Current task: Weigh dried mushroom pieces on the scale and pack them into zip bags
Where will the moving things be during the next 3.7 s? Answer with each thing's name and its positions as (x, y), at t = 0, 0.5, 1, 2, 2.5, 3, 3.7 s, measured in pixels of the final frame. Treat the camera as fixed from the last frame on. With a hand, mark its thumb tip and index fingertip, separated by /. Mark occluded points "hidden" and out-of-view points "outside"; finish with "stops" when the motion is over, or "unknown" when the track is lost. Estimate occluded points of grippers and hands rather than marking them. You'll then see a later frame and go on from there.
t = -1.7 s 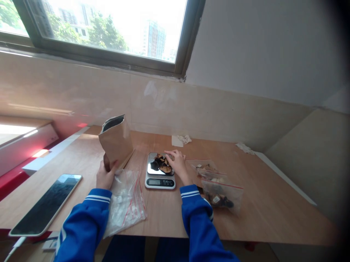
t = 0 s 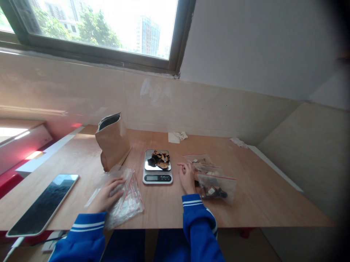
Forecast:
clear zip bag with red seal: (122, 193) (130, 180) (139, 167) (134, 162) (135, 161) (134, 164) (132, 162)
tan dried mushroom pieces: (162, 160) (162, 160) (162, 160) (162, 159) (168, 154) (140, 153) (134, 168)
left hand: (124, 190)/(126, 182) (138, 181)/(137, 173) (127, 162)/(126, 160) (128, 159)/(129, 156) (130, 159)/(130, 156) (131, 160)/(131, 157) (125, 159)/(124, 156)
right hand: (182, 166)/(178, 165) (155, 176)/(153, 172) (166, 167)/(161, 168) (164, 161)/(164, 157) (167, 154)/(167, 149) (141, 154)/(136, 147) (157, 149)/(153, 147)

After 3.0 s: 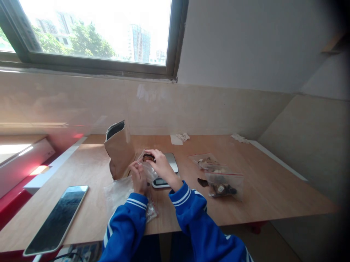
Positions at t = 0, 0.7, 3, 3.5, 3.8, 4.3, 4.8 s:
clear zip bag with red seal: (143, 169) (141, 167) hidden (167, 174) (171, 178) (174, 182) (171, 187)
tan dried mushroom pieces: (149, 158) (143, 173) hidden (175, 179) (181, 182) (185, 187) (174, 195)
dark dried mushroom pieces: (161, 163) (160, 164) hidden (171, 173) (171, 179) (176, 187) (163, 191)
right hand: (149, 159)/(143, 152) (163, 152)/(159, 151) (154, 162)/(154, 155) (184, 168)/(179, 161) (192, 169)/(185, 160) (196, 170)/(190, 166) (193, 171)/(188, 170)

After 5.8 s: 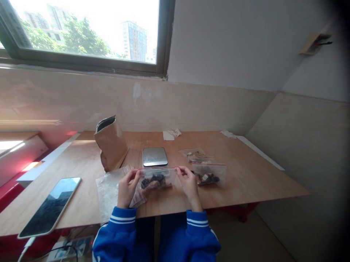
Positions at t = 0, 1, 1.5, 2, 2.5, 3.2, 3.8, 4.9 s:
left hand: (142, 174)/(143, 175) (141, 175)/(141, 174) (144, 176)/(143, 175) (144, 175)/(143, 175) (144, 175)/(143, 175) (147, 175)/(147, 175) (146, 176)/(146, 175) (150, 176)/(150, 176)
right hand: (179, 169)/(175, 170) (173, 171)/(171, 167) (172, 170)/(170, 170) (173, 171)/(171, 171) (173, 172)/(171, 172) stops

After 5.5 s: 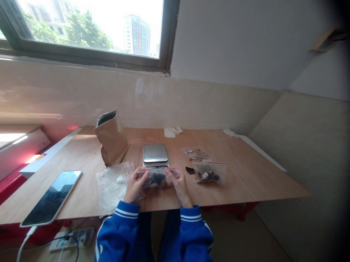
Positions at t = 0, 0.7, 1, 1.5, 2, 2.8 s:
left hand: (149, 172)/(148, 172) (152, 173)/(151, 172) (154, 175)/(153, 173) stops

